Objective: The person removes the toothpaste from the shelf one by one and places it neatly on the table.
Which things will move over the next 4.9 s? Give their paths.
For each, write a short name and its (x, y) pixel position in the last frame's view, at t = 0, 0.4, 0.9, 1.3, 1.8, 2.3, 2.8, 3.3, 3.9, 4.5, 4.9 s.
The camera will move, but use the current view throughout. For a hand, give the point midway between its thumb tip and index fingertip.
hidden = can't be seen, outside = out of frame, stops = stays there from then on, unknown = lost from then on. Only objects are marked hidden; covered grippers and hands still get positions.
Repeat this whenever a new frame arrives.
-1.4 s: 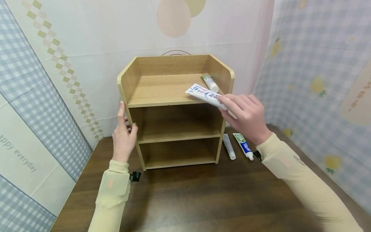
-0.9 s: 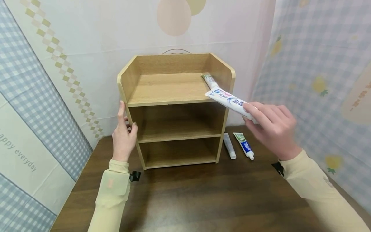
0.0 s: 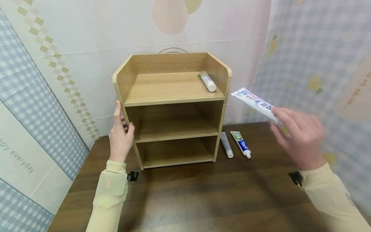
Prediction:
white toothpaste tube with blue lettering: (259, 106) (267, 110) (269, 117) (269, 122) (267, 131) (267, 137) (266, 146) (261, 149) (258, 147) (255, 142) (254, 143)
right hand: (274, 114) (281, 118) (282, 124) (280, 128) (276, 134) (274, 139) (271, 147) (265, 154) (261, 153) (258, 147) (249, 137)

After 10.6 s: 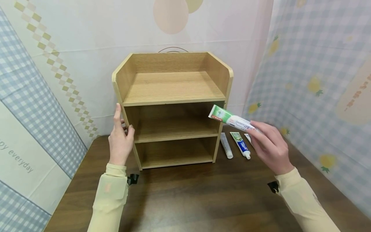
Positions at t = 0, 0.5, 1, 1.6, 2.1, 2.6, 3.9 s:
green and white toothpaste tube: (235, 121) (248, 131) (263, 131) (274, 135) (282, 150) (277, 152) (270, 144)
right hand: (250, 133) (262, 141) (277, 142) (284, 142) (290, 151) (284, 156) (274, 149)

